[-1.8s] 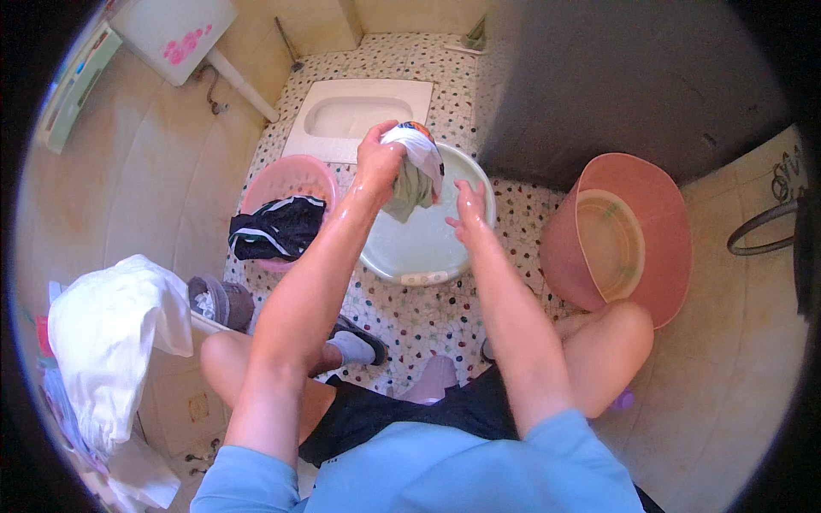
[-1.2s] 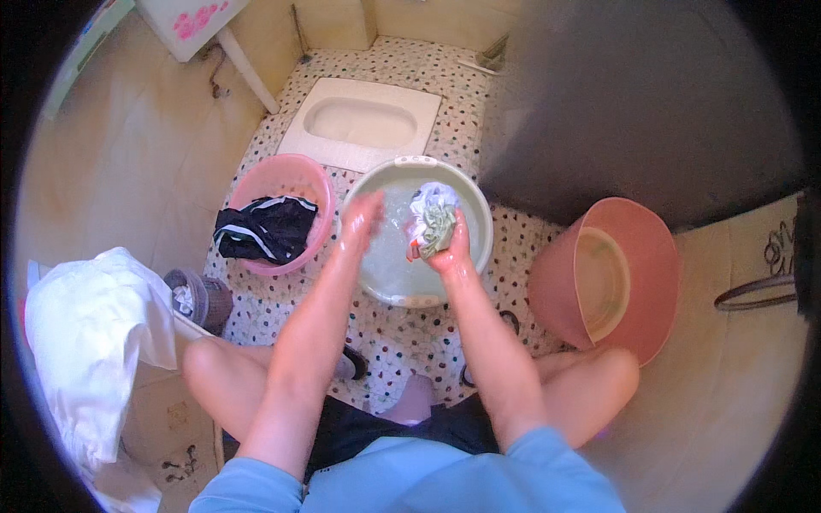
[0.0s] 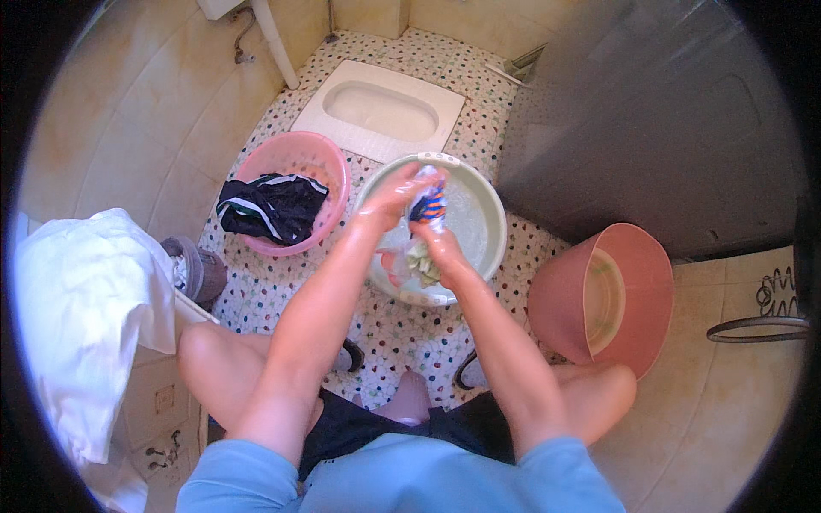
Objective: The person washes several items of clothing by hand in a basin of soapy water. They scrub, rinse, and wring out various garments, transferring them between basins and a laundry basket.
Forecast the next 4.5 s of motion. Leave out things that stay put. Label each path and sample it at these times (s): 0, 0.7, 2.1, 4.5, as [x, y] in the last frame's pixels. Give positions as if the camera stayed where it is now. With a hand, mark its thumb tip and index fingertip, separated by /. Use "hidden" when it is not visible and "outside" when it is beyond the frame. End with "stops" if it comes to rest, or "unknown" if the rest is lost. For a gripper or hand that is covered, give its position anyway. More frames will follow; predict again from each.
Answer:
left hand: [422, 173]/[410, 165] [428, 186]/[428, 188] [385, 165]/[437, 148] [255, 212]/[246, 220]
right hand: [410, 221]/[404, 221] [401, 224]/[403, 237] [479, 222]/[428, 212] [700, 151]/[709, 114]

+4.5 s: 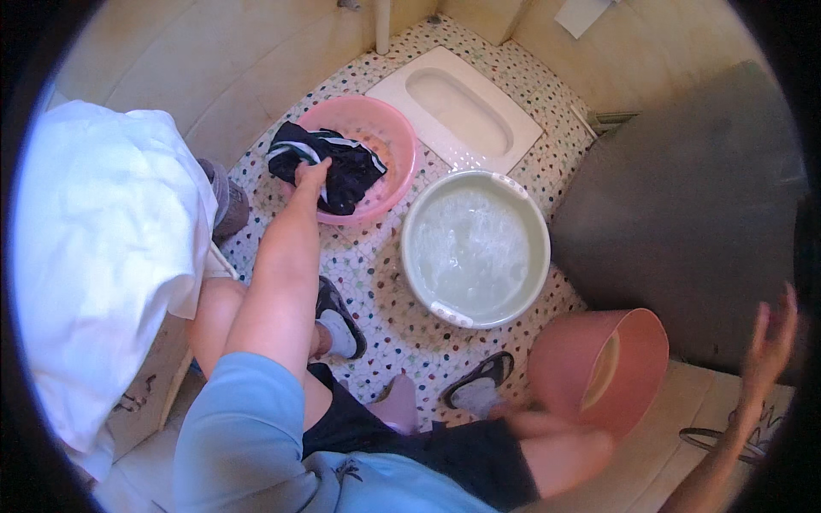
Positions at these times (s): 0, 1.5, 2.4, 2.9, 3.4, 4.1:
navy garment with white stripes: [326, 165] [510, 326] [575, 407] [593, 456] [630, 374] [479, 262]
left hand: [321, 162]/[308, 167] [521, 247]/[503, 240] [559, 307]/[609, 265] [731, 228]/[722, 198] unknown
right hand: [745, 300]/[764, 276] [569, 291]/[569, 295] [642, 291]/[639, 284] [717, 334]/[698, 317] unknown

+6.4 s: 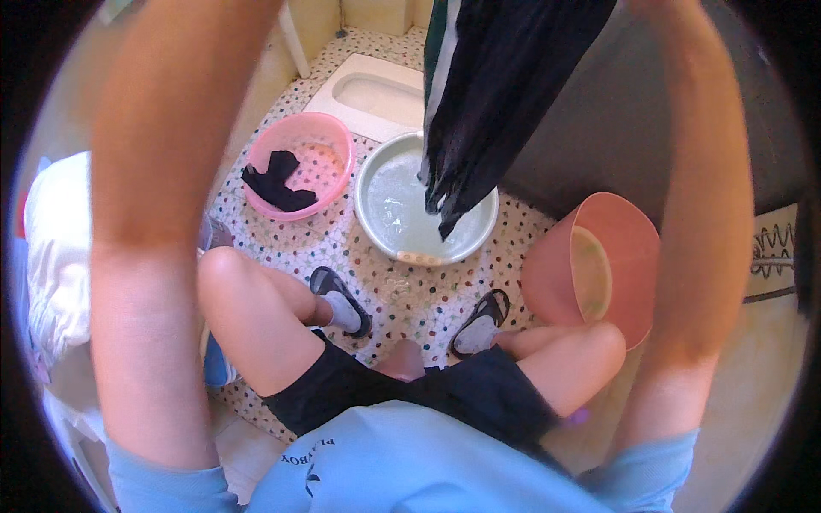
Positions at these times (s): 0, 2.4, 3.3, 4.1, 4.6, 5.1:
navy garment with white stripes: [494, 96] [467, 102] [410, 258] [412, 206] [432, 93] [468, 142]

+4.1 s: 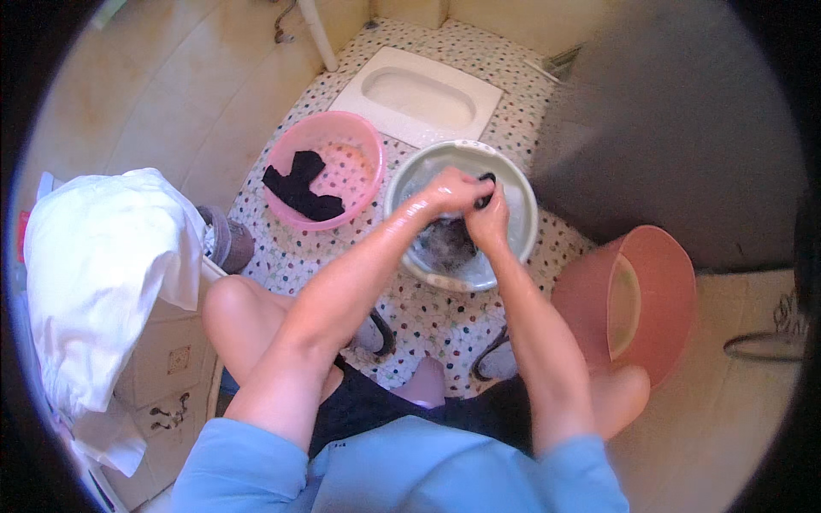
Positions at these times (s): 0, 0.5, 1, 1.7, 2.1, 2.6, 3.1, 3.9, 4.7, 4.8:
navy garment with white stripes: [455, 228] [497, 119] [526, 169] [451, 213] [452, 190] [455, 190] [464, 214] [453, 227] [475, 226] [478, 230]
left hand: [487, 182]/[476, 192] [474, 185]/[462, 149] [439, 130]/[448, 118] [439, 190]/[461, 191] [406, 167]/[415, 170] [422, 180]/[445, 175] [435, 167]/[448, 167] [463, 200]/[456, 194] [455, 188]/[502, 175] [470, 189]/[508, 174]
right hand: [461, 202]/[483, 179] outside [634, 155]/[629, 156] [515, 210]/[482, 191] [442, 208]/[442, 206] [470, 194]/[456, 194] [510, 207]/[460, 197] [436, 238]/[461, 235] [485, 213]/[467, 217] [480, 220]/[460, 223]

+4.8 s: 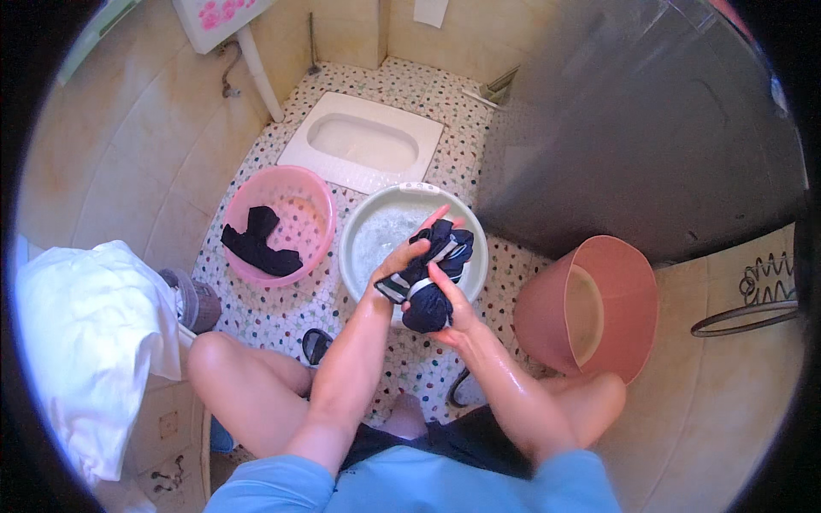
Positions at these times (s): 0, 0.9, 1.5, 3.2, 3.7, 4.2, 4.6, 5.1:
navy garment with white stripes: [430, 272] [412, 248] [568, 123] hidden hidden hidden hidden hidden
plain black garment: [259, 244] [259, 244] [259, 244] [284, 194] [429, 240] [454, 293] [422, 345] [424, 270]
left hand: [415, 239]/[451, 216] [428, 228]/[417, 221] [376, 218]/[371, 218] [261, 174]/[271, 174] [384, 150]/[429, 142] [412, 160]/[436, 179] [373, 227]/[422, 202] [433, 214]/[425, 202]
right hand: [429, 265]/[412, 269] [398, 277]/[421, 259] [564, 181]/[610, 155] unknown

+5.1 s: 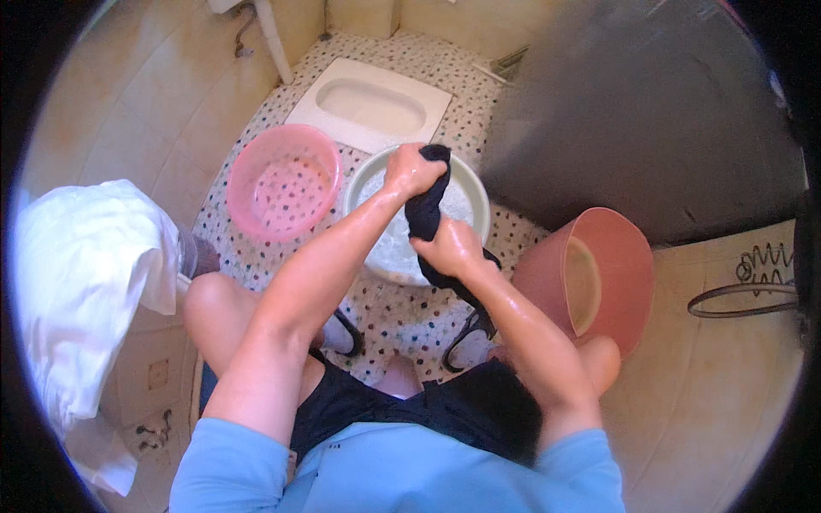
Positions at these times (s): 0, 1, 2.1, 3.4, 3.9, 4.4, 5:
plain black garment: [430, 215] [411, 233] [435, 203] [424, 207] [449, 200] [441, 176] [449, 151]
left hand: [441, 166]/[433, 156] [416, 229]/[419, 220] [420, 195]/[425, 190] [435, 164]/[410, 145] [439, 160]/[427, 135] [401, 157]/[417, 138] [449, 182]/[440, 184]
right hand: [417, 241]/[435, 227] [420, 241]/[427, 227] [449, 199]/[435, 195] [412, 219]/[418, 221] [483, 196]/[428, 190] [450, 206]/[458, 197] [472, 140]/[479, 130]

